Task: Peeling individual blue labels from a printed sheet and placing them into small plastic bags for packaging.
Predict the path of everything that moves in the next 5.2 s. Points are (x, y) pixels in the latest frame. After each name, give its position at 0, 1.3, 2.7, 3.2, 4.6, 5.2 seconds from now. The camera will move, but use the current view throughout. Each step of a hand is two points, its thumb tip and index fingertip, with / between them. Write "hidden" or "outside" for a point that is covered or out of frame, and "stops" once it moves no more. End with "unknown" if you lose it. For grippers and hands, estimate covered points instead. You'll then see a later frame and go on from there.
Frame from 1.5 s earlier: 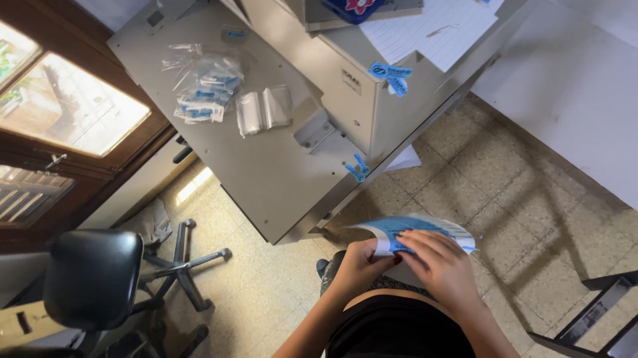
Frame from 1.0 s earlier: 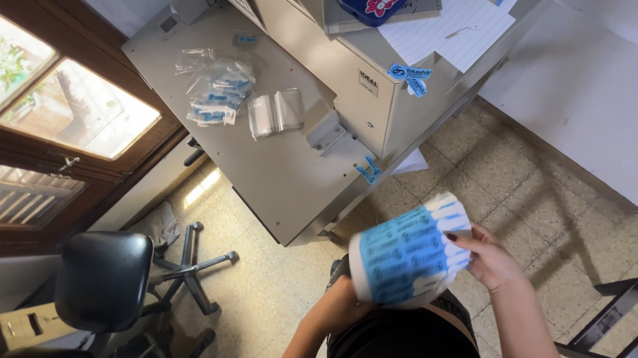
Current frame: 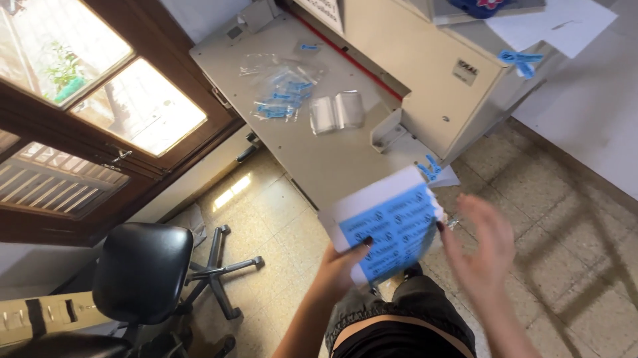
printed sheet of blue labels: (385, 229) (320, 277) (371, 280) (385, 287) (390, 288) (384, 287)
small blue label: hidden (333, 256) (448, 164) (423, 178) stops
left hand: (369, 247)/(374, 233) (319, 274)/(322, 262) (364, 288)/(351, 282) (386, 299)/(366, 292) (390, 300)/(367, 292) (383, 299)/(363, 291)
right hand: (446, 222)/(457, 202) (342, 263)/(335, 256) (459, 165)/(449, 159) (431, 181)/(424, 180) (425, 173)/(416, 177) (439, 180)/(427, 177)

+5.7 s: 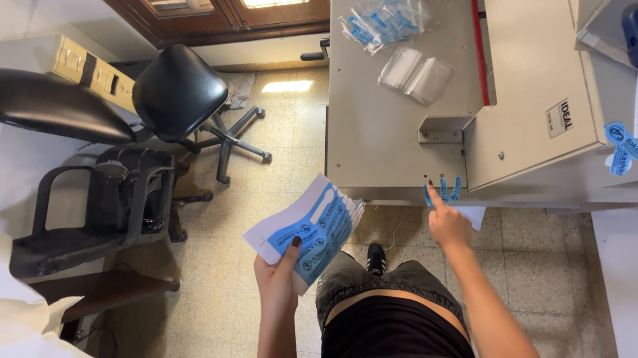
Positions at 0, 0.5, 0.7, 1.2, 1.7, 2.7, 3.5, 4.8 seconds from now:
printed sheet of blue labels: (306, 235) (341, 244) (341, 257) (344, 266) (349, 267) (304, 252) (297, 232) (323, 249)
small blue label: hidden hidden hidden (372, 244) (375, 242) (436, 177) (415, 184) (412, 190)
left hand: (296, 240)/(291, 225) (340, 248)/(340, 230) (349, 255)/(347, 238) (347, 268)/(349, 246) (364, 272)/(360, 255) (299, 257)/(291, 244) (302, 252)/(289, 229) (328, 259)/(323, 238)
right hand: (440, 213)/(430, 185) (362, 244)/(363, 226) (364, 247)/(368, 234) (377, 255)/(375, 255) (383, 258)/(379, 256) (445, 190)/(445, 189) (393, 214)/(400, 217) (361, 237)/(357, 236)

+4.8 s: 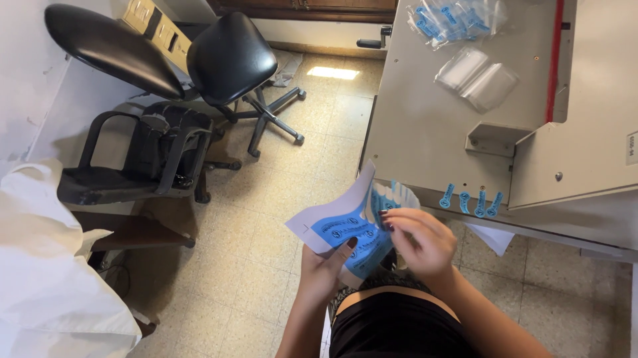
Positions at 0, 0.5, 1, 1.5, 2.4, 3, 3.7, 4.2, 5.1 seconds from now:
printed sheet of blue labels: (351, 229) (324, 199) (306, 174) (298, 165) (266, 140) (282, 158) (272, 167) (285, 168) (248, 141)
small blue label: (379, 206) (348, 175) (337, 152) (329, 150) (430, 182) (409, 180) stops
small blue label: hidden hidden hidden hidden hidden hidden (287, 150) (331, 155) (417, 183)
left hand: (355, 239)/(353, 218) (330, 210)/(333, 188) (307, 181)/(314, 164) (296, 173)/(307, 159) (261, 157)/(263, 140) (284, 174)/(291, 157) (259, 167)/(275, 155) (270, 173)/(285, 165) (236, 158)/(234, 141)
right hand: (392, 225)/(388, 223) (352, 197)/(354, 189) (345, 171)/(342, 166) (332, 168)/(333, 166) (408, 205)/(417, 211) (292, 167)/(302, 146) (304, 165)/(303, 164) (346, 170)/(339, 165) (383, 208)/(405, 177)

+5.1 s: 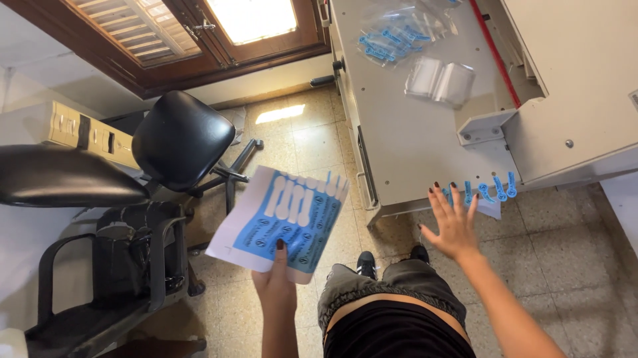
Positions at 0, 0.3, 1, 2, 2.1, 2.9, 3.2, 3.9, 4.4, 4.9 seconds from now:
printed sheet of blue labels: (283, 222) (302, 219) (323, 229) (268, 228) (257, 228) (306, 214) (306, 218) (305, 231) (303, 241) (299, 239)
small blue label: hidden hidden (343, 216) (437, 179) (428, 189) (422, 199) stops
left hand: (283, 246)/(264, 228) (304, 240)/(296, 226) (322, 243)/(329, 224) (248, 249)/(240, 232) (239, 250)/(234, 231) (337, 265)/(326, 232) (322, 241)/(313, 229) (323, 247)/(312, 221) (312, 252)/(312, 224) (311, 261)/(307, 229)
right hand: (420, 227)/(429, 191) (389, 231)/(384, 216) (354, 233)/(352, 223) (445, 189)/(443, 185) (436, 199)/(435, 202) (330, 270)/(332, 233) (346, 248)/(347, 223) (342, 241)/(339, 225) (341, 239)/(338, 230) (345, 244)/(345, 240)

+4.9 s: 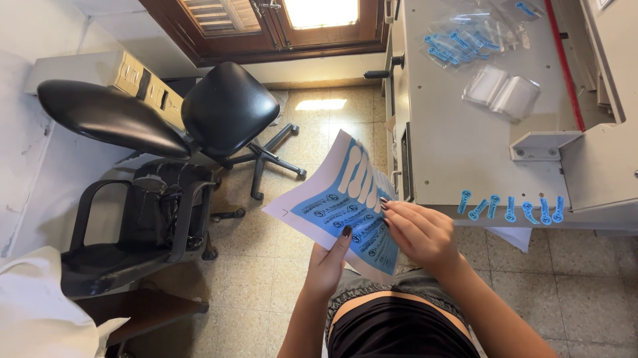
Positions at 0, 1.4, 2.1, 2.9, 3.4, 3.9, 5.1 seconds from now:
printed sheet of blue labels: (341, 207) (337, 200) (331, 193) (324, 199) (256, 207) (314, 193) (325, 198)
small blue label: (384, 203) (399, 199) (381, 192) (426, 169) (451, 199) (446, 203) (446, 203)
left hand: (349, 229)/(349, 201) (337, 233)/(324, 202) (322, 222)/(325, 221) (326, 227)/(321, 209) (265, 232)/(242, 219) (319, 222)/(319, 225) (355, 231)/(343, 203)
right hand: (387, 219)/(387, 216) (412, 204)/(405, 199) (374, 225)/(381, 204) (443, 178)/(435, 175) (450, 210)/(450, 203) (392, 233)/(403, 203) (380, 215)/(377, 214)

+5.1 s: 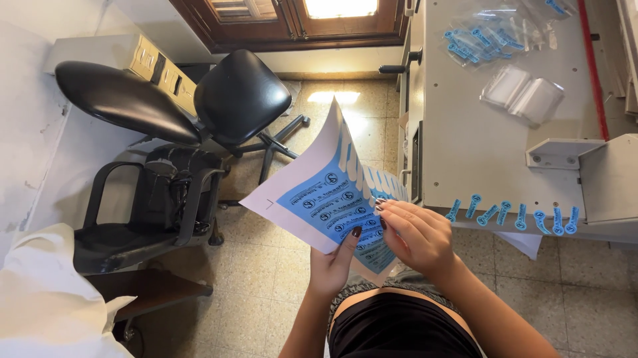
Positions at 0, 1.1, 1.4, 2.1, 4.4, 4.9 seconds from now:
printed sheet of blue labels: (329, 196) (276, 184) (305, 186) (308, 191) (282, 170) (355, 159)
small blue label: (380, 203) (441, 201) (441, 208) (441, 208) (441, 208) hidden
small blue label: hidden hidden hidden (354, 211) outside hidden
left hand: (358, 231)/(347, 202) (294, 214)/(280, 197) (319, 219)/(313, 198) (336, 224)/(328, 196) (312, 211)/(301, 218) (336, 192)/(354, 183)
right hand: (384, 217)/(381, 215) (438, 221)/(442, 222) (412, 236)/(419, 242) (361, 226)/(361, 212) outside (451, 234)/(458, 207)

